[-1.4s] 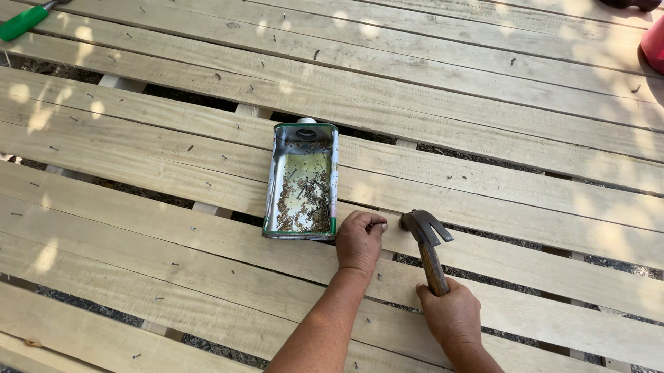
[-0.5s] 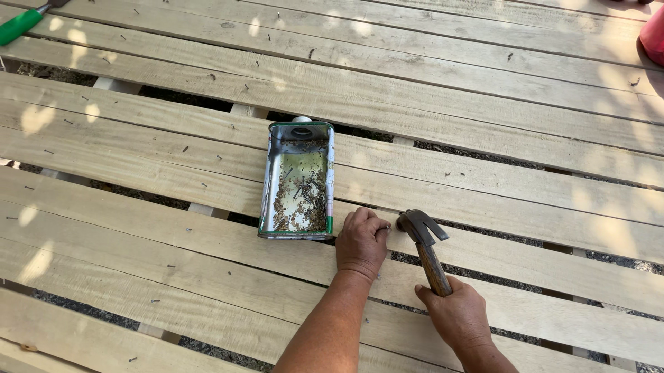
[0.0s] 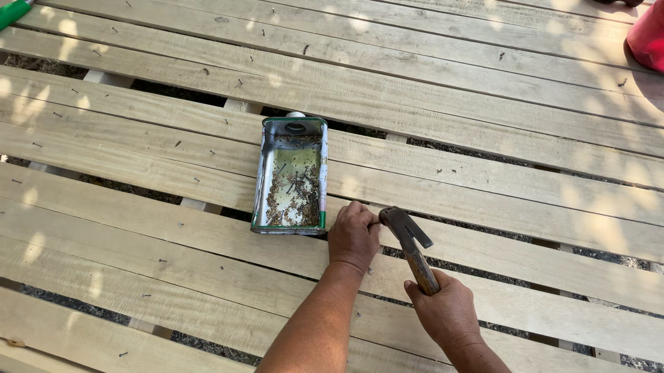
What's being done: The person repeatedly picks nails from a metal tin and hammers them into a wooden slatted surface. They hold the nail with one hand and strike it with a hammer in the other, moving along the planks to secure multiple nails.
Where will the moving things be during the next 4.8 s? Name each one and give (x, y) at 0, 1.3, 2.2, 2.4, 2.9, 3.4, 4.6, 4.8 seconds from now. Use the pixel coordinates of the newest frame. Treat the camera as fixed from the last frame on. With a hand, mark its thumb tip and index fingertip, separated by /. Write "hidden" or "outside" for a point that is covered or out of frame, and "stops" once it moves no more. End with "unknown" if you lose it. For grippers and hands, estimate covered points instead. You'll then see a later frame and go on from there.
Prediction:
wooden-handled claw hammer: (411, 250) (403, 238) (417, 245) (408, 252) (417, 241) (425, 228) stops
left hand: (379, 225)/(376, 226) (360, 228)/(362, 225) (361, 227)/(363, 226) (359, 228)/(362, 226) (361, 229)/(364, 226) (341, 187)/(342, 172) (304, 182)/(307, 180) (306, 184)/(312, 181)
right hand: (407, 282)/(416, 292) (398, 276)/(407, 290) (404, 280)/(416, 295) (403, 288)/(411, 302) (408, 278)/(419, 289) (415, 262)/(420, 277) (417, 264)/(421, 285) (417, 265)/(419, 284)

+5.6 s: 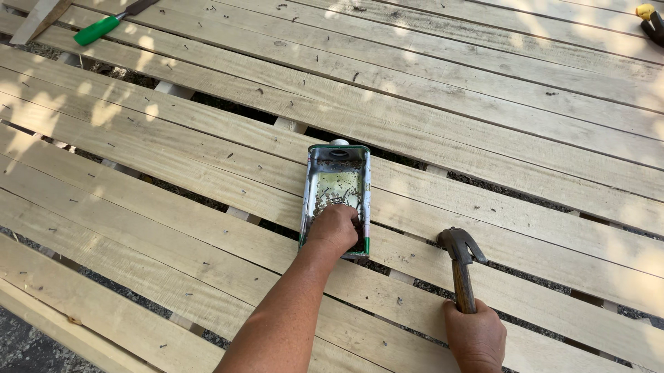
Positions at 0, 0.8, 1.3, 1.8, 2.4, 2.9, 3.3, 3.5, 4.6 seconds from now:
wooden-handled claw hammer: (461, 268) (459, 268) (459, 270) (456, 275) (455, 276) (456, 276) (456, 261) (449, 253) (448, 240)
small nail: hidden (341, 200) (415, 206) (421, 215) (423, 220) (424, 224) (423, 222) (420, 220) hidden
left hand: (350, 229)/(357, 220) (345, 204)/(344, 193) (414, 198)/(412, 200) (421, 212)/(419, 214) (428, 217)/(423, 216) (425, 224)/(421, 224) (424, 223)/(421, 225) (418, 221)/(420, 222) (398, 222)/(401, 218)
right hand: (449, 302)/(454, 318) (448, 302)/(450, 317) (448, 302)/(451, 315) (447, 305)/(451, 316) (446, 306)/(446, 326) (444, 306)/(448, 320) (440, 295)/(446, 315) (434, 284)/(441, 299) (442, 276)/(453, 286)

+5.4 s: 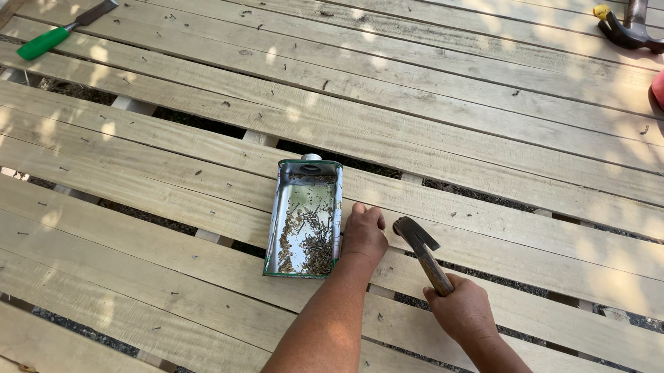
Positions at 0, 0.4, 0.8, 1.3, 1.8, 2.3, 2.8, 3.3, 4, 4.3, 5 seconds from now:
cut-open metal nail tin: (305, 218) (305, 218) (305, 218) (305, 218) (305, 217) (326, 202) (329, 202) (324, 198) (317, 192) stops
small nail: hidden hidden hidden hidden hidden hidden hidden hidden (333, 190) (331, 189) (373, 166)
left hand: (374, 233)/(380, 229) (373, 235)/(380, 230) (371, 235)/(380, 230) (373, 235)/(381, 230) (359, 217)/(344, 187) (361, 199)/(357, 196) (339, 227)/(341, 205) (345, 172)/(343, 167) (330, 194)/(337, 189) (335, 191)/(333, 192) (371, 162)/(373, 160)

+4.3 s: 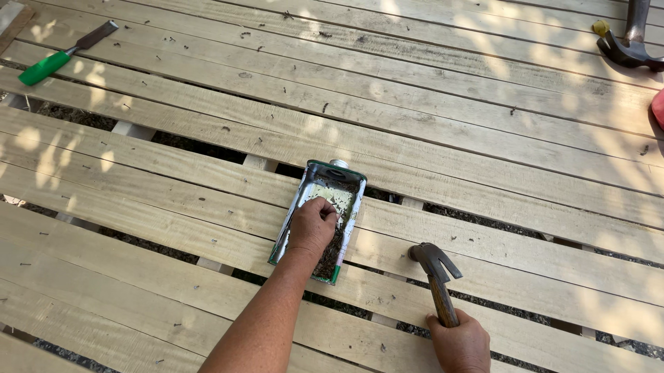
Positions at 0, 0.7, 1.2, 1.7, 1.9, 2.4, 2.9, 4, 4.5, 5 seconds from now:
wooden-handled claw hammer: (437, 283) (432, 284) (430, 288) (439, 296) (443, 287) (452, 249) (437, 245) (444, 232) (438, 242) (446, 245)
small nail: (332, 212) (374, 191) (407, 217) (409, 224) (410, 224) (411, 224) (406, 221) hidden hidden hidden
left hand: (336, 215)/(334, 216) (371, 187)/(374, 185) (407, 218)/(406, 215) (410, 223)/(408, 222) (411, 226)/(410, 225) (412, 225)/(410, 223) (402, 224)/(404, 221) (394, 223)/(395, 221) (394, 224)/(394, 223) (390, 201)/(391, 200)
right hand: (431, 315)/(438, 322) (426, 317)/(434, 324) (423, 321)/(433, 321) (429, 326)/(441, 329) (431, 316)/(443, 321) (430, 273)/(441, 297) (428, 280)/(438, 297) (433, 263)/(443, 277) (433, 271)/(441, 285) (436, 277)/(443, 291)

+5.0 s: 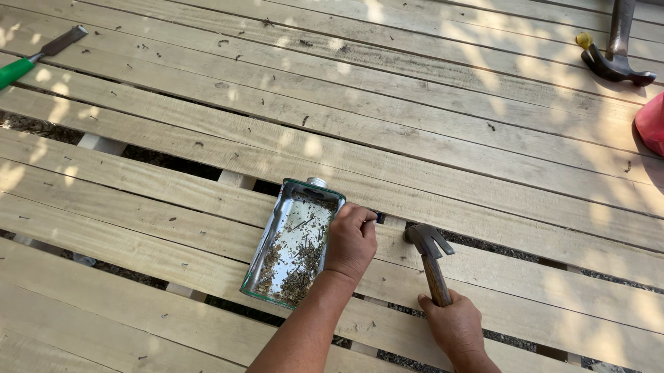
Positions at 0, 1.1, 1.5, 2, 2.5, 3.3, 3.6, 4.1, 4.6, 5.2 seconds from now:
wooden-handled claw hammer: (431, 263) (430, 264) (429, 265) (427, 270) (425, 276) (428, 226) (428, 224) (434, 220) (437, 217) (430, 231)
small nail: hidden hidden (374, 181) (401, 202) (401, 200) (401, 202) (400, 203) (404, 204) hidden hidden
left hand: (371, 220)/(372, 219) (318, 204)/(321, 196) (373, 180)/(373, 179) (401, 197)/(402, 195) (402, 197)/(400, 198) (401, 204)/(401, 205) (396, 205)/(395, 204) (389, 208)/(389, 206) (386, 212)/(390, 205) (392, 217)/(393, 207)
right hand: (420, 297)/(427, 312) (421, 299)/(427, 314) (420, 300)/(425, 317) (417, 302)/(428, 307) (416, 306)/(425, 315) (417, 261)/(426, 277) (419, 257)/(427, 274) (424, 254)/(432, 266) (420, 246)/(432, 266) (418, 268)/(429, 283)

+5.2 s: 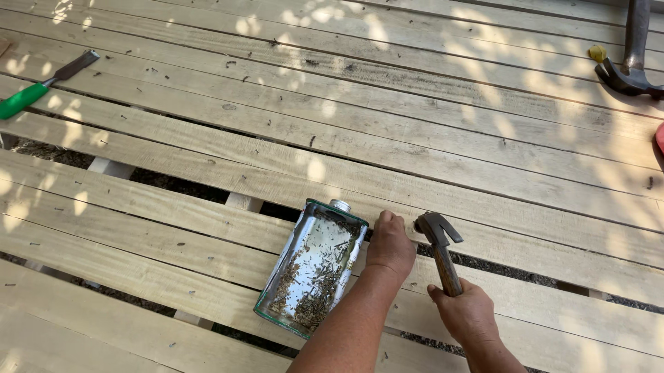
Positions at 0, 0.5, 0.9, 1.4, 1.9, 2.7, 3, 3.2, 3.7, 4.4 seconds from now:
wooden-handled claw hammer: (441, 252) (453, 254) (453, 254) (452, 257) (454, 243) (453, 237) (452, 238) (453, 240) (446, 219) (455, 212)
small nail: hidden hidden hidden hidden (395, 203) (415, 196) stops
left hand: (402, 238)/(403, 228) (328, 232)/(334, 227) (339, 245)/(346, 237) (335, 226)/(338, 216) (392, 199)/(399, 197) (417, 194)/(415, 194) (418, 194)/(415, 193) (419, 197)/(417, 197) (419, 199)/(417, 198) (404, 203)/(406, 202)
right hand: (429, 291)/(441, 307) (436, 289)/(441, 307) (438, 289)/(442, 307) (436, 290)/(439, 309) (435, 274)/(446, 295) (438, 265)/(441, 285) (437, 267)/(442, 286) (437, 268)/(439, 287) (429, 247)/(436, 266) (436, 239)/(444, 260)

